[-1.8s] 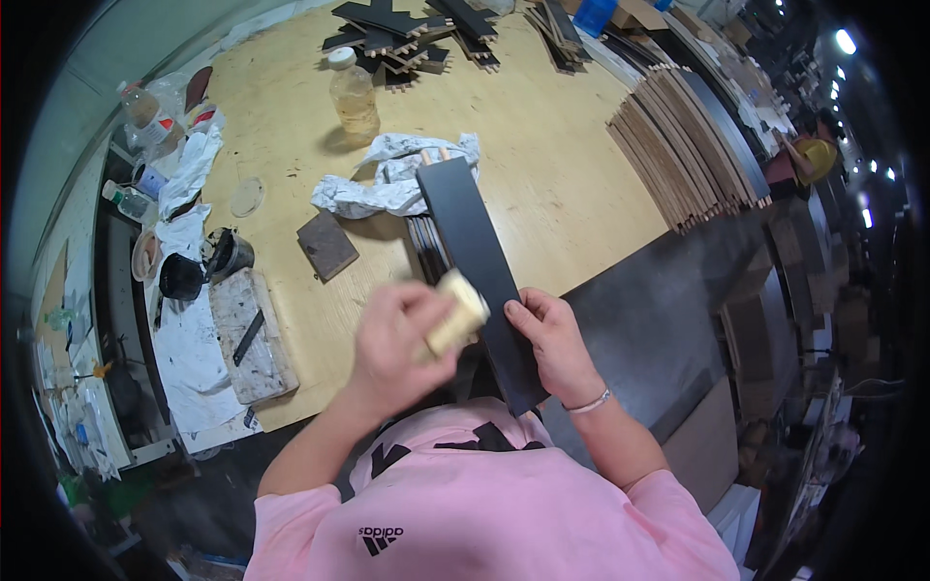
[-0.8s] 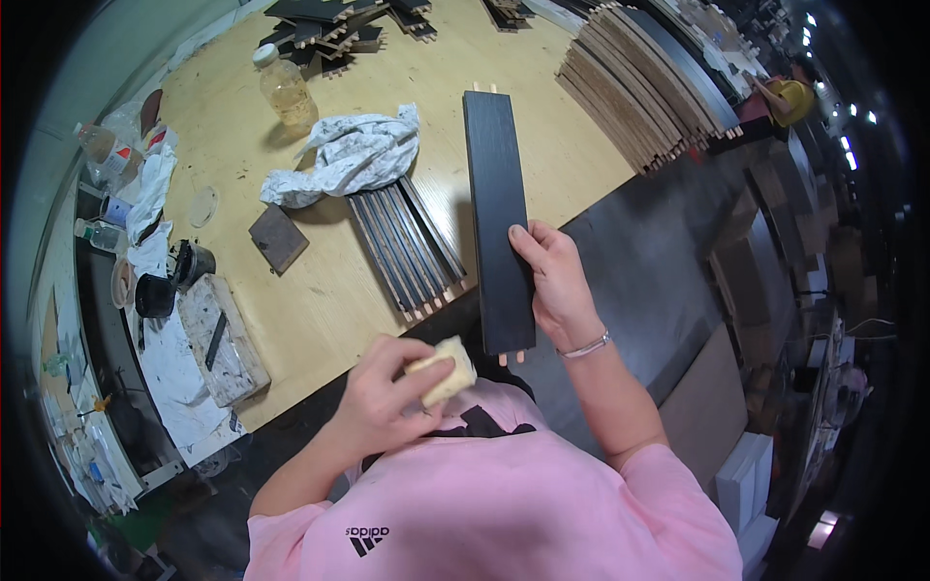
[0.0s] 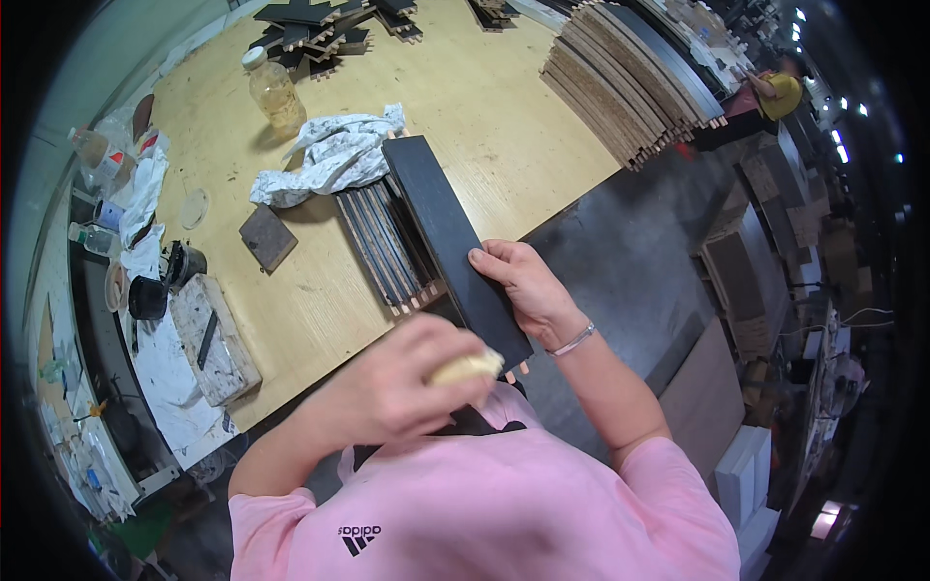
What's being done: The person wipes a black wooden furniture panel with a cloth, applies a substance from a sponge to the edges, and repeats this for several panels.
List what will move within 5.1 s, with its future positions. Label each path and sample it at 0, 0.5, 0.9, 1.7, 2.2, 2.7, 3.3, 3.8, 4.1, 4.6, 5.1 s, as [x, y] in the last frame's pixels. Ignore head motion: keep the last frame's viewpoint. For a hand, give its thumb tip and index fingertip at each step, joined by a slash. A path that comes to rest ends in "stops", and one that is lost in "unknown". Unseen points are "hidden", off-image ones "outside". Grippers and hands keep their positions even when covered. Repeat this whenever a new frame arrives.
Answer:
black wooden panel with dowels: [456, 250] [438, 259] [444, 284] [447, 263] [449, 201] [503, 177] [506, 208] [451, 239] [451, 273] [496, 266] [494, 248]
yellow sponge: [468, 369] [409, 281] [307, 215] [328, 223] [441, 295] [445, 360] [423, 308] [439, 249] [394, 222] [157, 320] [173, 343]
left hand: [441, 389]/[478, 368] [385, 309]/[419, 277] [294, 253]/[318, 217] [336, 259]/[324, 214] [432, 331]/[435, 293] [441, 377]/[451, 346] [408, 340]/[423, 302] [430, 295]/[465, 264] [378, 254]/[399, 219] [167, 333]/[152, 316] [310, 208]/[303, 182]
right hand: [470, 250]/[465, 270] [458, 268]/[461, 285] [476, 302]/[480, 312] [478, 289]/[478, 294] [469, 221]/[469, 234] [516, 184]/[510, 193] [501, 216]/[478, 226] [461, 246]/[438, 261] [452, 279]/[447, 316] [515, 283]/[499, 316] [510, 244]/[494, 270]

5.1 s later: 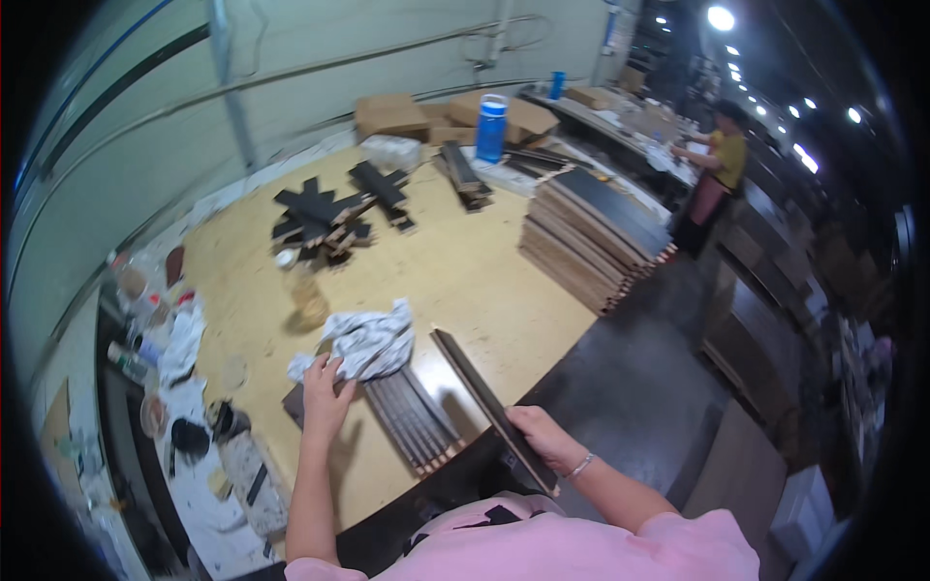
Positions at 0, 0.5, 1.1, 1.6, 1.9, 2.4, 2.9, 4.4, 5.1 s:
black wooden panel with dowels: [496, 413] [546, 399] [546, 382] [522, 368] [515, 367] [523, 352] [492, 381] [538, 316] [536, 345]
white wiping cloth: [363, 343] [351, 336] [410, 391] [475, 347] [526, 414] [514, 453] [461, 351] [441, 391] [466, 386]
left hand: [345, 385]/[337, 363] [315, 332]/[320, 316] [417, 380]/[406, 342] [458, 351]/[475, 317] [505, 430]/[534, 417] [491, 449]/[508, 450] [469, 371]/[464, 361] [432, 379]/[429, 368] [462, 402]/[468, 382]
right hand: [508, 408]/[498, 429] [557, 398]/[542, 414] [559, 381]/[548, 401] [537, 370]/[535, 389] [532, 371]/[526, 386] [531, 356]/[527, 372] [505, 377]/[502, 396] [538, 321]/[540, 331] [547, 332]/[539, 339]

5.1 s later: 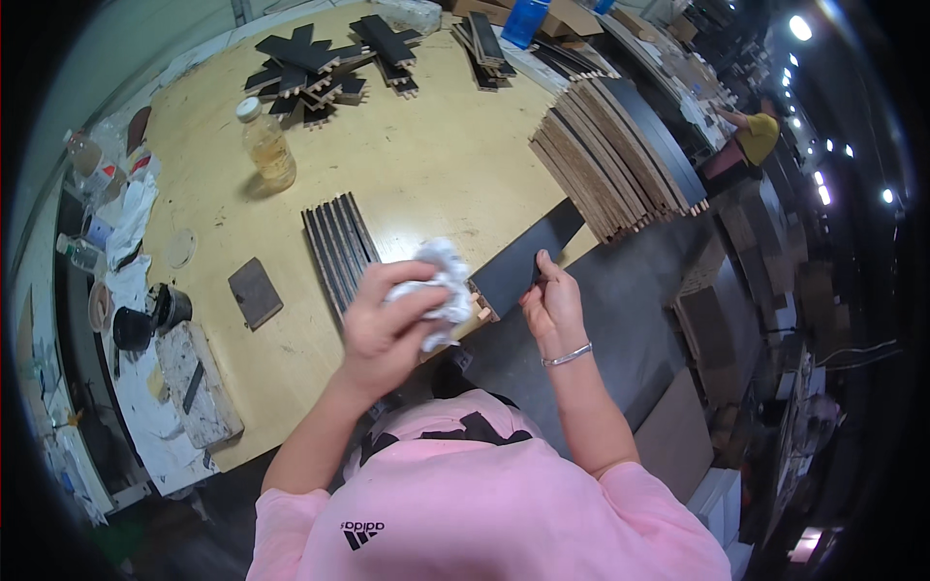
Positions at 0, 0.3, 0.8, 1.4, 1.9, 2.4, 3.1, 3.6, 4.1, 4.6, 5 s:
black wooden panel with dowels: [526, 259] [525, 266] [531, 266] [517, 272] [524, 264] [530, 256] [518, 302] [525, 261] [536, 252] [508, 253] [462, 251]
white wiping cloth: [436, 295] [433, 318] [437, 321] [445, 352] [442, 312] [444, 319] [380, 249] [492, 284] [457, 305] [399, 280] [493, 329]
left hand: [431, 318]/[443, 297] [422, 332]/[438, 313] [442, 341]/[465, 327] [453, 372]/[464, 357] [436, 337]/[456, 321] [432, 339]/[456, 324] [376, 247]/[384, 223] [473, 302]/[499, 273] [452, 332]/[470, 313] [379, 290]/[377, 253] [475, 347]/[491, 310]
right hand: [542, 247]/[532, 253] [536, 255]/[525, 259] [549, 250]/[525, 250] [532, 257]/[510, 261] [537, 248]/[509, 259] [533, 262]/[525, 260] [537, 324]/[525, 309] [549, 251]/[500, 255] [570, 235]/[504, 231] [531, 236]/[481, 239] [496, 259]/[460, 267]

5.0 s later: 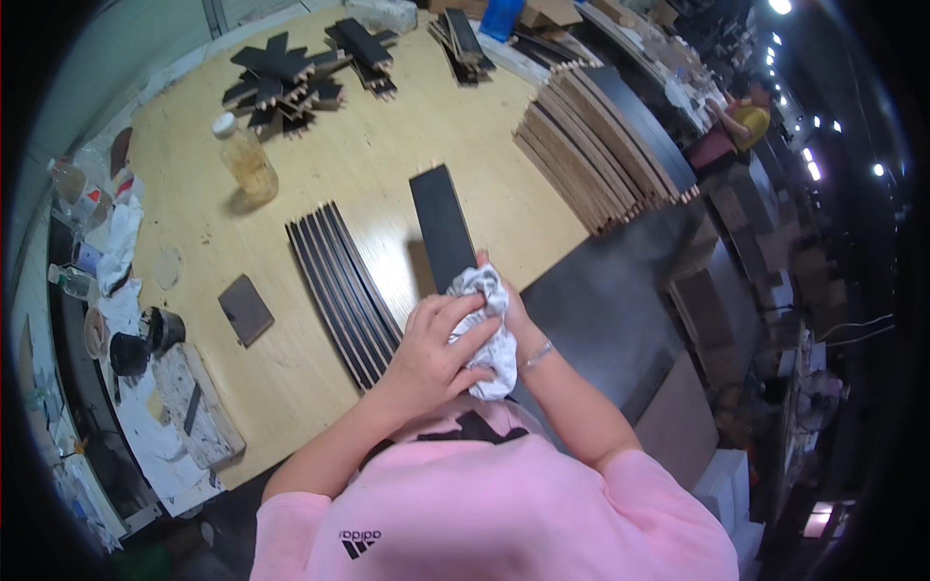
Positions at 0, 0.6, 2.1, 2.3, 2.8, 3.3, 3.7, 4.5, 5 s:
black wooden panel with dowels: [452, 254] [461, 317] [463, 262] [434, 188] [299, 299] [269, 311] [282, 338] [322, 339] [337, 341]
white wiping cloth: [487, 331] [448, 271] [419, 337] [318, 326] [286, 361] stops
left hand: [469, 351]/[484, 314] [437, 288]/[461, 267] [352, 331]/[361, 331] [301, 330]/[283, 330] [338, 367]/[353, 352] [293, 393]/[312, 383] [187, 429]/[184, 424] [160, 336]/[155, 333] [154, 332]/[151, 332]
right hand: [486, 260]/[450, 271] [487, 285]/[449, 306] [444, 308]/[399, 257] [432, 215]/[376, 183] [310, 336]/[269, 322] [277, 362]/[263, 327] [291, 390]/[285, 359] [329, 396]/[322, 369] [338, 392]/[331, 367]

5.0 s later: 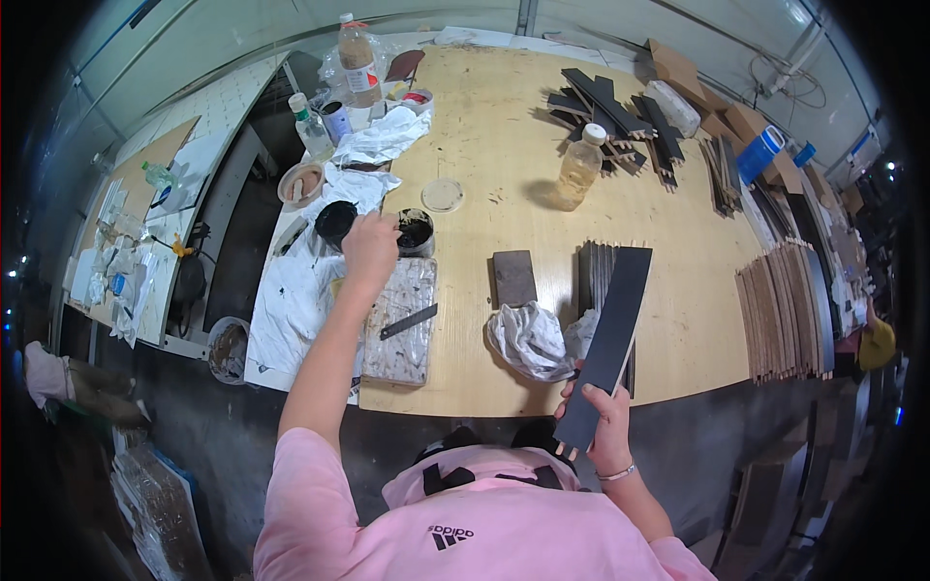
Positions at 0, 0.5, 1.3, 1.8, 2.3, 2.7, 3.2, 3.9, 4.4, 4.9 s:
black wooden panel with dowels: [607, 352] [609, 357] [628, 339] [621, 339] [625, 353] [640, 357] [662, 324] [675, 335] [679, 335] [684, 337]
black-stained putty scraper: [405, 231] [415, 230] [401, 236] [401, 237] [416, 231] [412, 234] [500, 342] [567, 411] stops
left hand: [395, 232]/[391, 229] [401, 232]/[400, 232] [387, 235]/[385, 236] [390, 238]/[386, 238] [405, 232]/[402, 231] [397, 232]/[396, 235] [469, 338]/[470, 337] [537, 417]/[537, 401] [540, 420]/[542, 407] [541, 420]/[543, 408]
right hand: [587, 389]/[578, 368] [588, 395]/[581, 373] [617, 362]/[598, 350] [609, 363]/[594, 349] [609, 379]/[596, 361] [619, 387]/[609, 362] [658, 337]/[637, 309] [681, 342]/[646, 321] [682, 345]/[647, 325] [684, 349]/[653, 328]

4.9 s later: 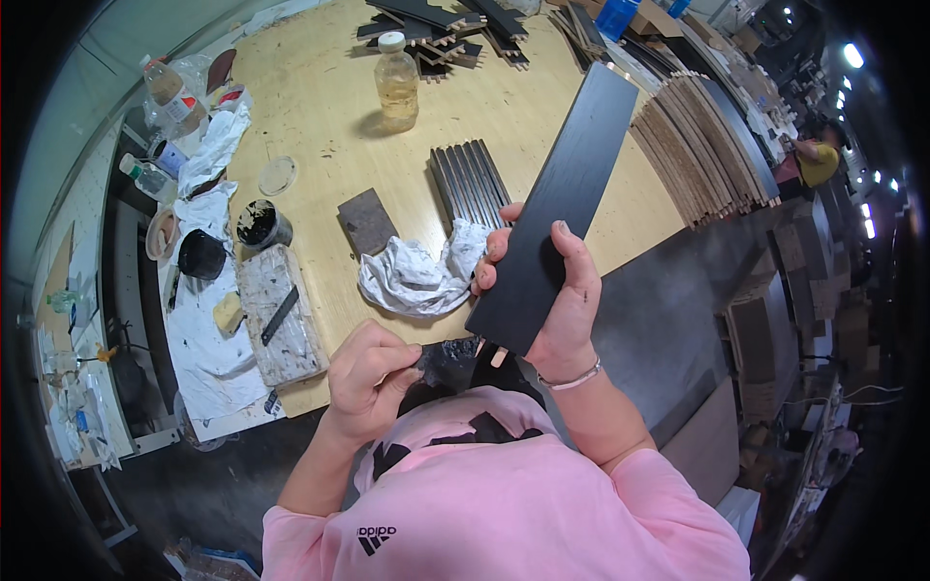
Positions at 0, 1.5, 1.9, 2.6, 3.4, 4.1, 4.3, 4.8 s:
black wooden panel with dowels: [555, 211] [509, 213] [508, 214] [512, 209] [539, 229] [606, 199] [609, 189] [566, 229]
white wiping cloth: [417, 275] [417, 275] [417, 275] [417, 275] [417, 275] [515, 239] [531, 226] [446, 209]
black-stained putty scraper: [448, 356] [431, 359] [434, 360] [436, 361] [259, 222] [274, 216] stops
left hand: [423, 368]/[416, 355] [415, 378]/[407, 361] [417, 379]/[408, 362] [416, 374]/[410, 360] [260, 234]/[250, 222] [478, 295]/[509, 263] [475, 282]/[502, 257] [542, 228]/[527, 197]
right hand: [561, 224]/[511, 214] [526, 217]/[474, 226] [522, 218]/[470, 229] [521, 220]/[471, 227] [550, 236]/[509, 243] [607, 212]/[568, 208] [614, 196]/[575, 195] [606, 265]/[559, 290]

